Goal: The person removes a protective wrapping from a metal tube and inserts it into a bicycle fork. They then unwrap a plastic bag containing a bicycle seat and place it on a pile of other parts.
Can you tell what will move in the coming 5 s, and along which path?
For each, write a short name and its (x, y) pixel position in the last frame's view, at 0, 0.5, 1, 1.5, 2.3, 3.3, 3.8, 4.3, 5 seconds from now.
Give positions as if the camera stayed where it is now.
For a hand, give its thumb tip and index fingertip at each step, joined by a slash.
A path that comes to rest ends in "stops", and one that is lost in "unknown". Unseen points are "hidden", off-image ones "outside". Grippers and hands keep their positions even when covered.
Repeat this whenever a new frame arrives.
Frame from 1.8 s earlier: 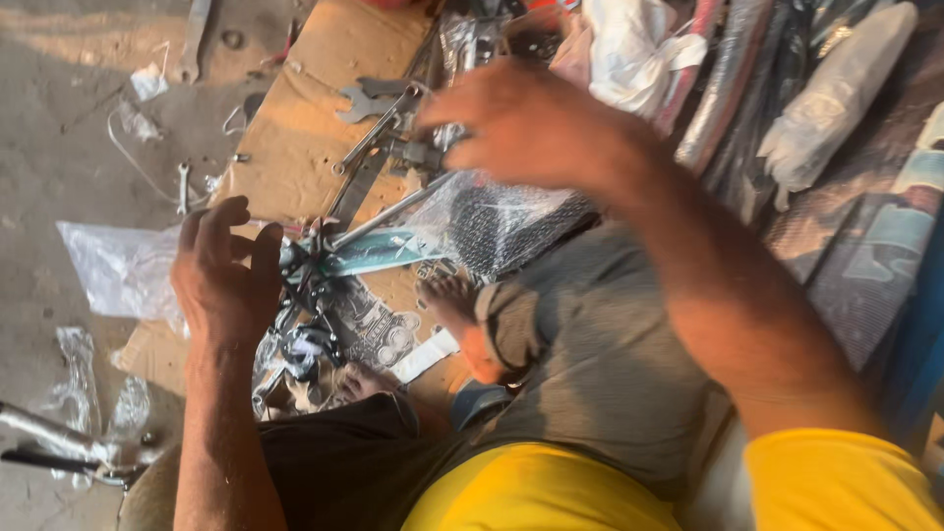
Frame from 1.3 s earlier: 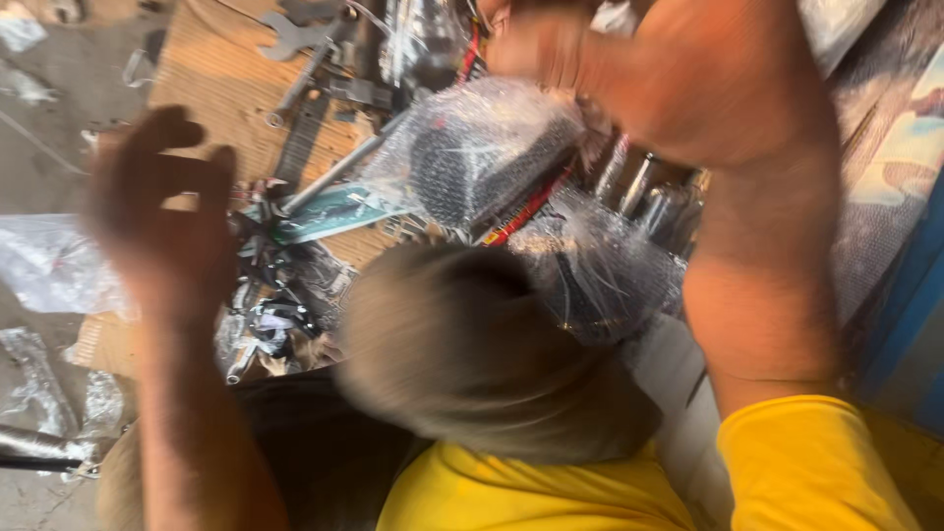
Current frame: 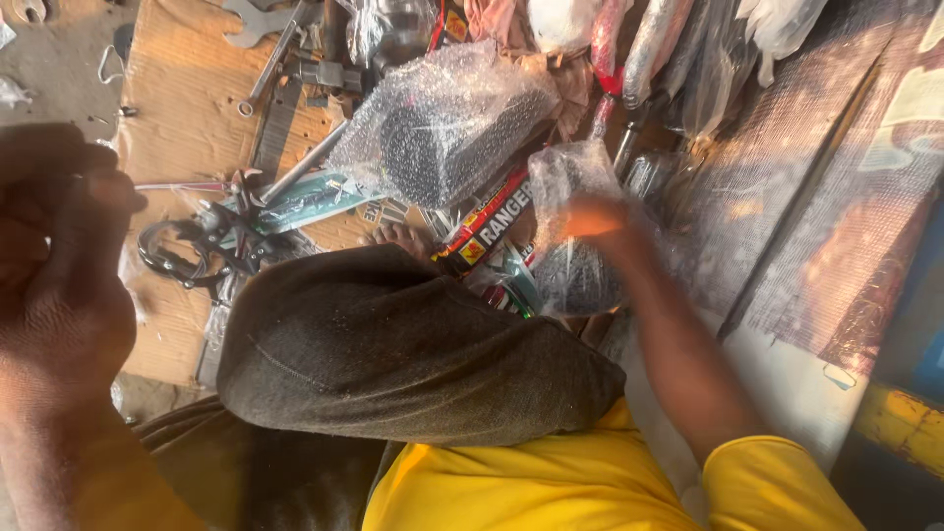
bubble-wrapped black bicycle seat: (443, 130) (443, 130) (443, 130) (443, 130) (443, 130) (443, 130) (514, 222) (519, 203) (519, 203)
plastic-bagged black bicycle seat: (575, 243) (602, 226) stops
red and black Ranger label pack: (487, 221) (487, 221) (487, 221) (487, 221) (487, 221) (487, 221) (487, 221) (427, 94) (426, 80)
left hand: (101, 203)/(106, 185) outside (390, 451)/(394, 451) (465, 385)/(470, 389) (233, 208)/(173, 159) (353, 50)/(325, 11) outside unknown
right hand: (570, 240)/(582, 232) (389, 132)/(381, 69) (147, 476)/(89, 476) (87, 493)/(24, 483) (305, 167)/(217, 80) (450, 110)/(447, 51) (552, 247)/(545, 235) (461, 169)/(469, 141) (634, 37)/(679, 22)

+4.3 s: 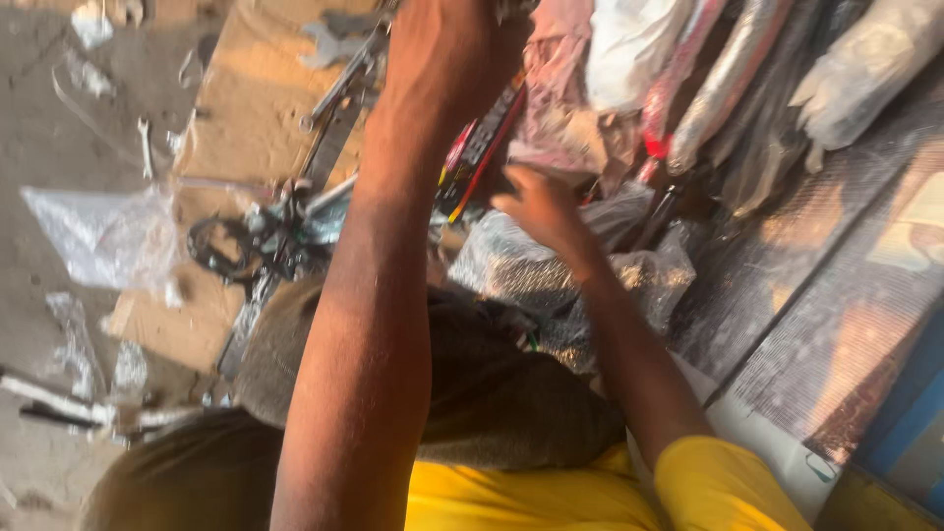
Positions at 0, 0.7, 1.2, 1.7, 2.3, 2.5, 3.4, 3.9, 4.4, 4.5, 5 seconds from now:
bundle of wrapped red bicycle forks and tubes: (701, 89) (701, 89) (701, 89) (713, 61) (753, 9) (802, 18) outside outside outside outside outside
red and black Ranger label pack: (481, 145) (483, 123) (485, 110) stops
right hand: (498, 205)/(509, 179) (685, 103)/(732, 94) (642, 73)/(738, 59) (643, 108)/(716, 92) (670, 59)/(750, 20) (718, 81)/(804, 31) outside (443, 156)/(475, 56) (421, 175)/(426, 108) (386, 154)/(395, 84) (336, 58)/(336, 2)

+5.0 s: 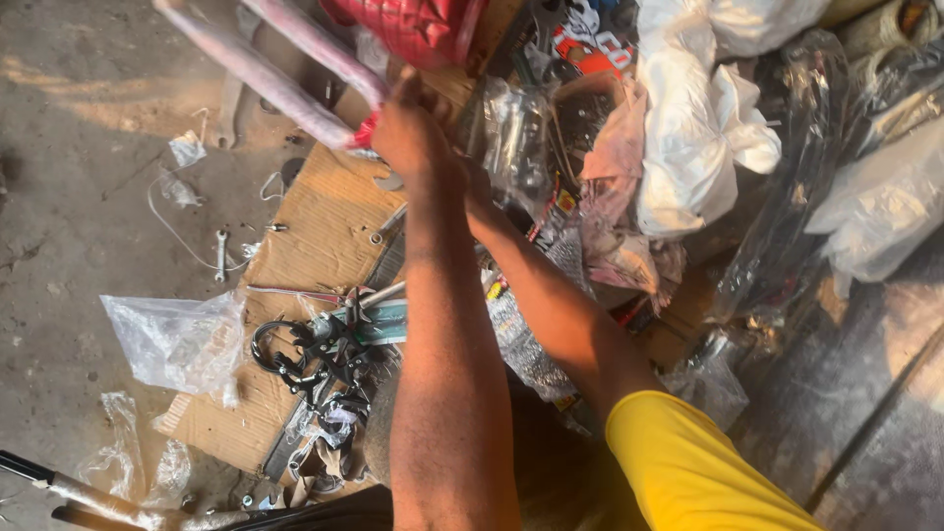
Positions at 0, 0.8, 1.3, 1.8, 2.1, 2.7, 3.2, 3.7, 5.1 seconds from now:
long white plastic-wrapped package: (885, 204) (885, 204) (885, 204) (908, 211) (780, 213) (736, 226) (749, 215) (732, 210) (739, 309)
long black parts in clear plastic: (782, 177) (782, 177) (782, 177) (782, 177) (778, 194) (773, 222) (792, 220) (797, 233) hidden
pink cloth rag: (622, 199) (649, 243) (746, 310) stops
left hand: (405, 64)/(415, 81) (670, 162)/(640, 168) (670, 189)/(639, 198) (700, 215)/(678, 195) (786, 222)/(735, 187) (727, 225)/(711, 183) (746, 221)/(723, 186) (736, 220)/(716, 175) (788, 278)/(767, 252)
right hand: (417, 191)/(419, 145) (605, 235)/(606, 224) (703, 291)/(724, 296) (891, 225)/outside (717, 271)/(784, 259) (779, 205)/(844, 222) (770, 230)/(823, 219) (800, 235)/(799, 229) unknown

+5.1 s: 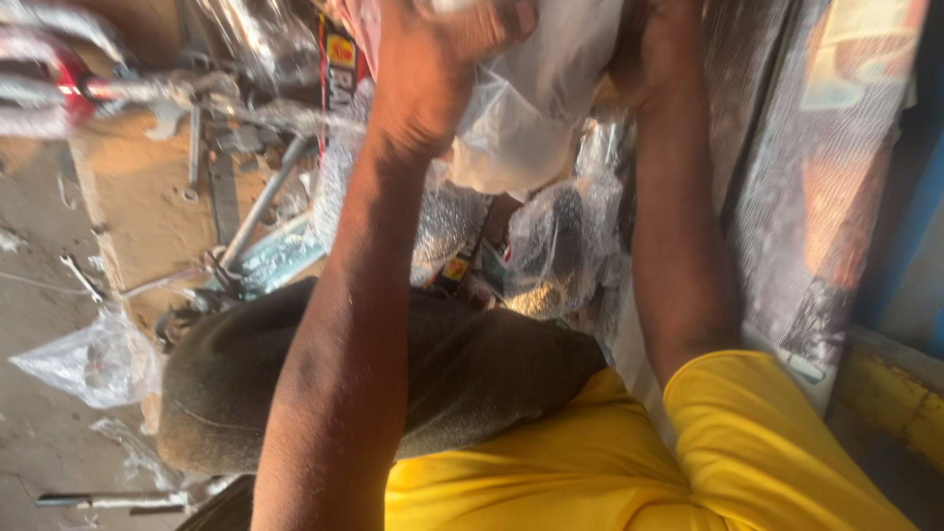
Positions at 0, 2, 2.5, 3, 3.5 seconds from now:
plastic-bagged black bicycle seat: (561, 243) (561, 243) (622, 212) (306, 135) outside
long white plastic-wrapped package: (531, 89) hidden hidden (536, 38) (536, 38)
pink cloth rag: (424, 100) (424, 100) (399, 74) (380, 55) (365, 39)

